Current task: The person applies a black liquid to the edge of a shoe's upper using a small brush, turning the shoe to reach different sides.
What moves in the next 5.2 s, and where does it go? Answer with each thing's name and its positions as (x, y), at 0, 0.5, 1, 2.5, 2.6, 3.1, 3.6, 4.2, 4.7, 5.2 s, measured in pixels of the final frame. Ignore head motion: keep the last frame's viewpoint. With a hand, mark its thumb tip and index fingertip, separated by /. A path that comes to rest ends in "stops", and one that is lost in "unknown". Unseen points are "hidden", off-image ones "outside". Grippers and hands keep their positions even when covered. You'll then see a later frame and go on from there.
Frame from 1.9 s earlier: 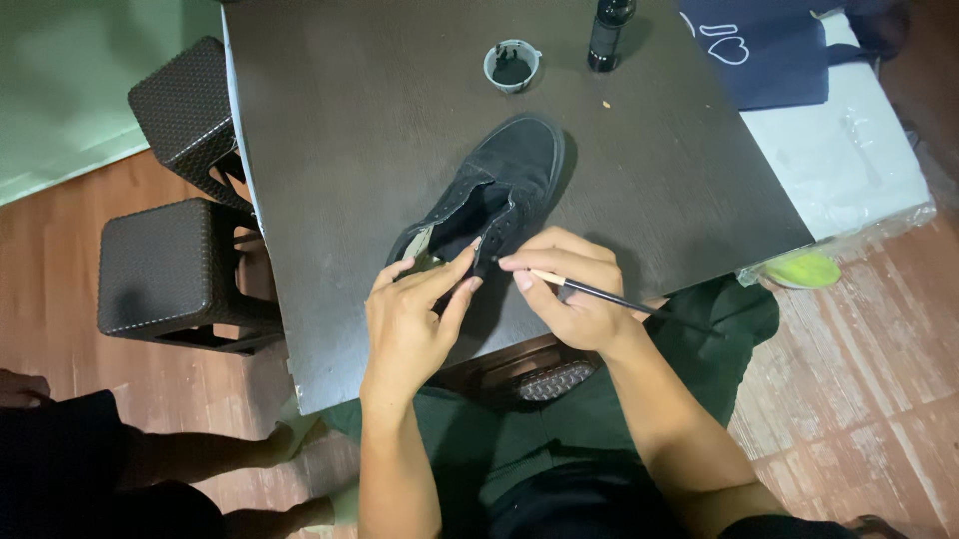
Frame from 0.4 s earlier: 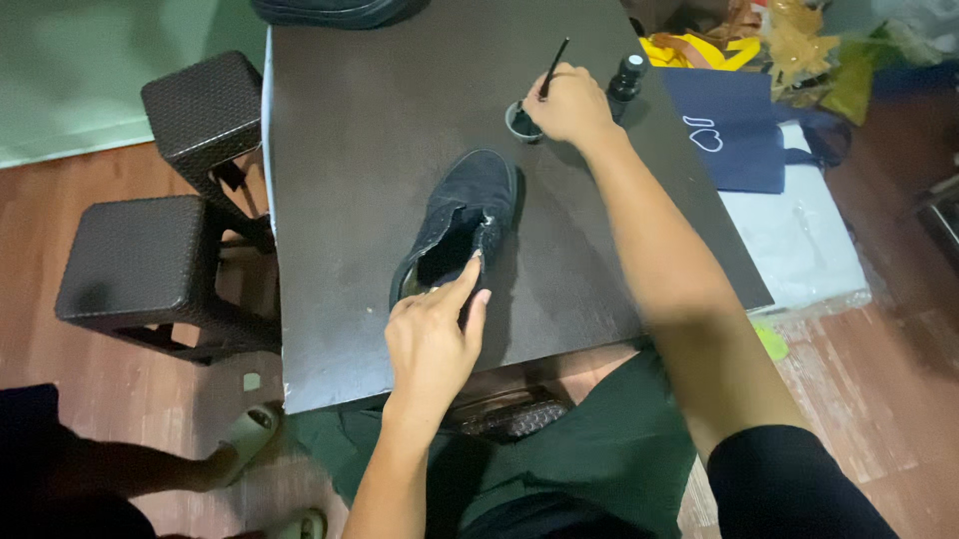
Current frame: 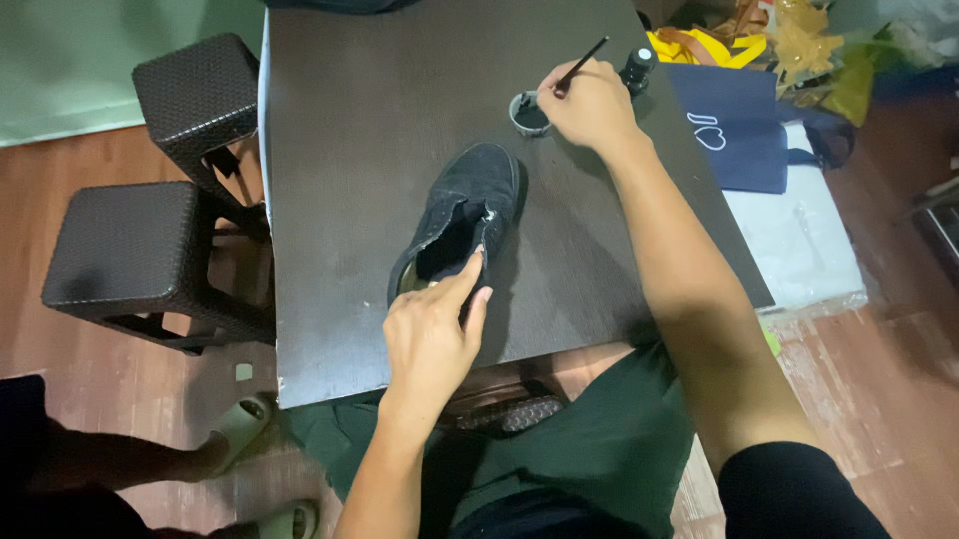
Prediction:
thin black paintbrush: (577, 69) (592, 92) (627, 248) (608, 247) (614, 243) (616, 247) (610, 243) (601, 219) (598, 230) (605, 231)
right hand: (551, 93)/(544, 102) (553, 107)/(554, 114) (529, 253)/(525, 254) (516, 255)/(508, 257) (519, 252)/(512, 255) (517, 263)/(511, 267) (515, 257)/(509, 260) (518, 223)/(512, 224) (517, 226)/(508, 227) (525, 222)/(515, 223)

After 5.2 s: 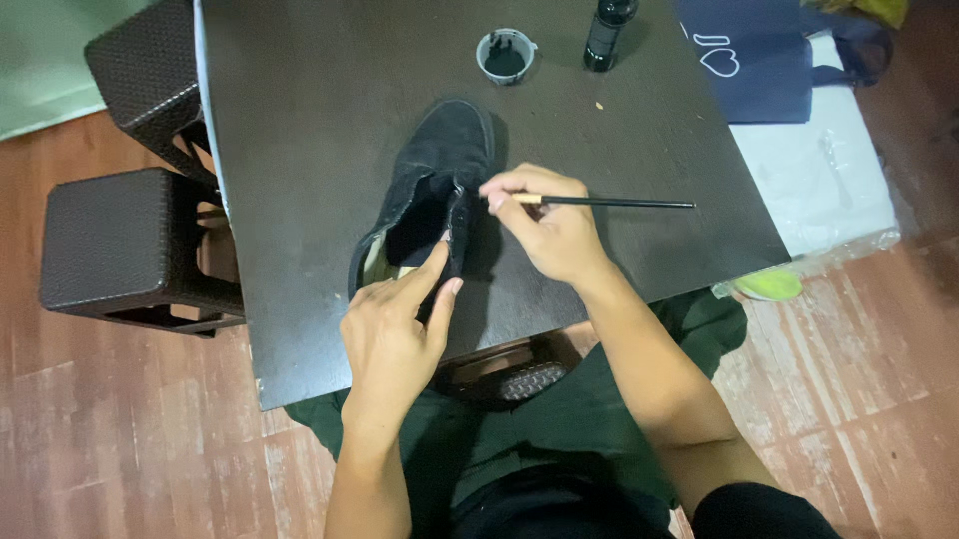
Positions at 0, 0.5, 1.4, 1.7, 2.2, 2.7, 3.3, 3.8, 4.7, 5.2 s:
black canvas sneaker: (429, 198) (437, 200) (434, 200) (436, 200) (435, 200) (434, 200) (434, 203) (434, 202) (432, 200) (445, 216)
thin black paintbrush: (583, 201) (587, 210) (581, 246) (590, 218) (587, 210) (586, 205) (586, 181) (585, 199) (576, 196) (601, 190)
left hand: (451, 287)/(445, 250) (453, 287)/(444, 249) (453, 289)/(445, 251) (452, 290)/(445, 251) (452, 290)/(446, 252) (450, 290)/(444, 251) (450, 290)/(444, 252) (449, 292)/(445, 253) (450, 291)/(445, 254) (431, 308)/(427, 267)
right hand: (490, 197)/(478, 199) (499, 198)/(490, 204) (488, 237)/(475, 244) (508, 198)/(496, 195) (504, 198)/(493, 200) (500, 193)/(488, 196) (499, 187)/(488, 186) (492, 209)/(480, 211) (476, 213)/(466, 223) (503, 194)/(495, 203)

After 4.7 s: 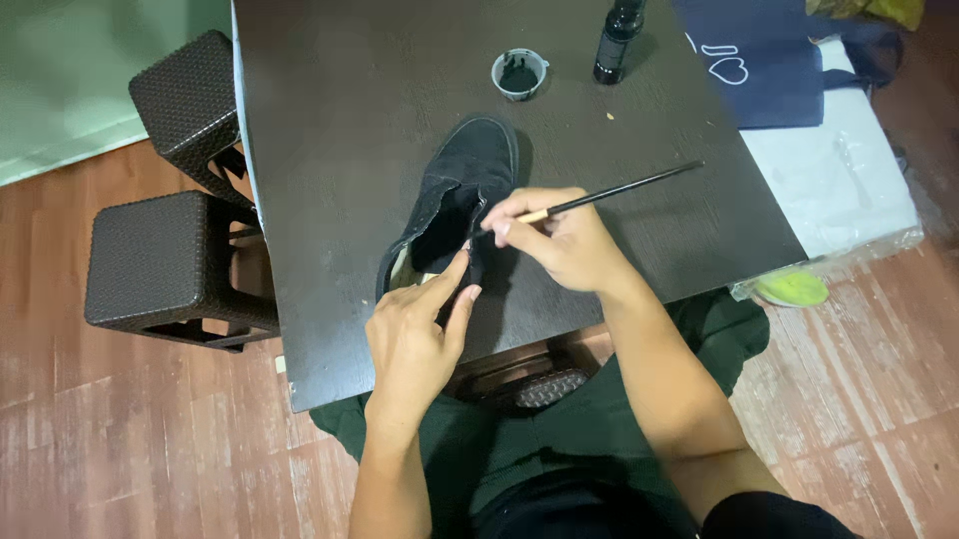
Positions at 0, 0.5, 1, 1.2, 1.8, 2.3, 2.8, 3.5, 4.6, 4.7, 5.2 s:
black canvas sneaker: (453, 208) (465, 222) (462, 228) (472, 222) (457, 229) (468, 230) (471, 208) (433, 197) stops
thin black paintbrush: (587, 199) (611, 193) (599, 189) (626, 100) (539, 23) (586, 76) (651, 81) (588, 116) (569, 124) (562, 127) (565, 130)
left hand: (470, 293)/(465, 258) (453, 309)/(449, 271) (446, 299)/(439, 262) (460, 303)/(459, 273) (447, 270)/(473, 227) (424, 243)/(474, 212) (425, 251)/(496, 185) (409, 250)/(456, 183) stops
right hand: (493, 219)/(485, 227) (518, 200)/(511, 209) (521, 195)/(508, 197) (545, 100)/(537, 104) (523, 42)/(541, 42) (540, 79)/(534, 81) (540, 99)/(530, 104) (501, 153)/(493, 156) (488, 150)/(479, 152) stops

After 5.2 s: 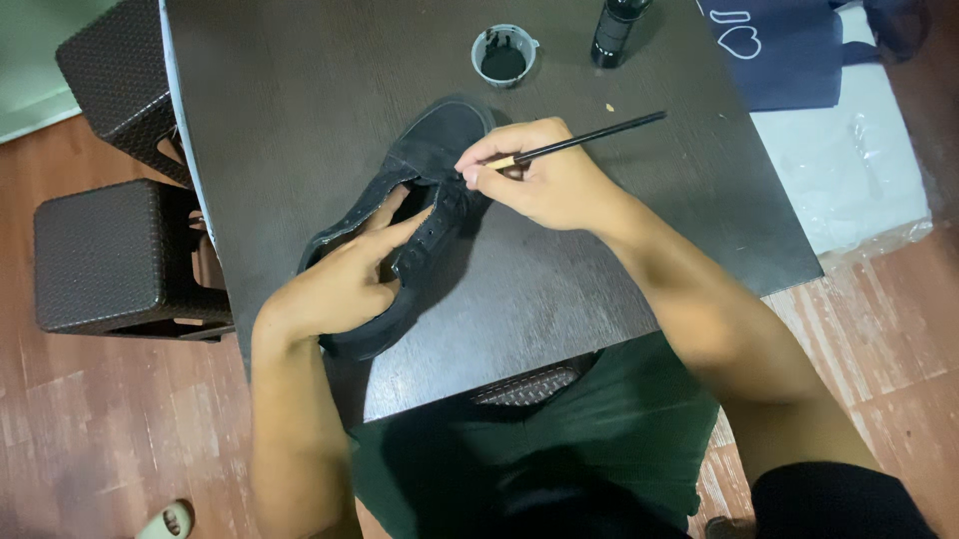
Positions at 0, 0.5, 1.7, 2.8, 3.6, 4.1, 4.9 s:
black canvas sneaker: (406, 222) (406, 224) (407, 222) (405, 226) (417, 243) stops
thin black paintbrush: (562, 145) (556, 157) (568, 143) (563, 145) (557, 43) outside (602, 176)
left hand: (384, 286)/(435, 202) (383, 286)/(435, 203) (390, 292)/(438, 207) (389, 292)/(439, 207) (391, 293)/(450, 230) (399, 291)/(452, 234) (396, 300)/(444, 225)
right hand: (469, 176)/(459, 179) (470, 193)/(459, 199) (472, 192)/(461, 195) (472, 176)/(463, 177) (523, 41)/(515, 54) (519, 20)/(526, 40) (501, 204)/(494, 206)

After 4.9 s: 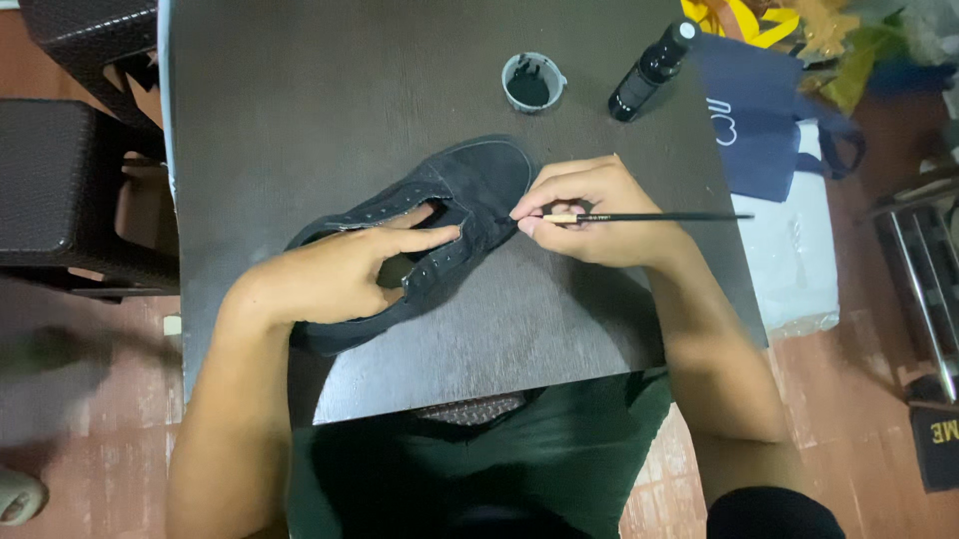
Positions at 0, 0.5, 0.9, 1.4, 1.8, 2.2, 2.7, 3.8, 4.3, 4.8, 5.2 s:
thin black paintbrush: (629, 217) (606, 208) (614, 194) (603, 204) (608, 195) (605, 207) (592, 246) (582, 238) (631, 161) (587, 52) (618, 93)
right hand: (523, 222)/(516, 222) (508, 213)/(493, 212) (512, 219)/(499, 219) (513, 221)/(499, 227) (517, 218)/(505, 226) (516, 243)/(506, 252) (505, 245)/(495, 255) (502, 258)/(488, 267) (551, 135)/(541, 130) (546, 73)/(542, 79) (571, 100)/(563, 95)

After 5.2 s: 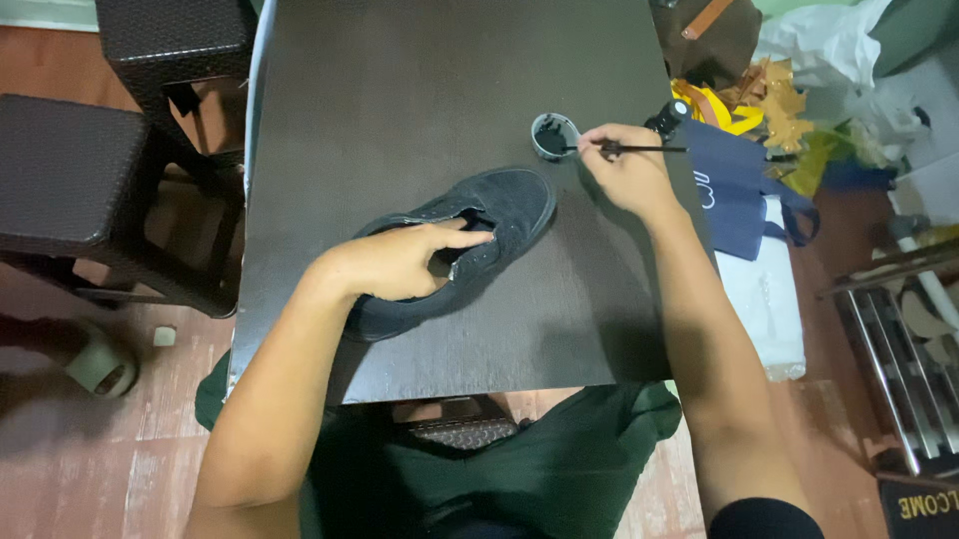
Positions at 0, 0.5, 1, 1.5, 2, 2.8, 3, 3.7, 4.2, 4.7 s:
black canvas sneaker: (454, 250) (447, 244) (445, 230) (445, 231) (444, 232) (435, 227) (434, 227) (421, 219) (454, 271) (479, 298)
thin black paintbrush: (626, 148) (639, 187) (615, 206) (605, 210) (611, 219) (576, 264) (565, 263) (541, 251) (638, 255) (628, 151)
left hand: (439, 283)/(484, 236) (411, 259)/(481, 212) (416, 238)/(474, 210) (425, 248)/(483, 198) (424, 246)/(482, 202) (425, 234)/(469, 216) (424, 230)/(470, 207) (397, 219)/(433, 197) (428, 265)/(485, 227) (381, 225)/(421, 264)
right hand: (588, 150)/(582, 146) (588, 161)/(583, 152) (529, 201)/(523, 204) (524, 204)/(517, 205) (530, 200)/(519, 201) (495, 233)/(485, 229) (496, 227)/(485, 224) (457, 215)/(450, 213) (558, 223)/(552, 224) (584, 138)/(578, 137)

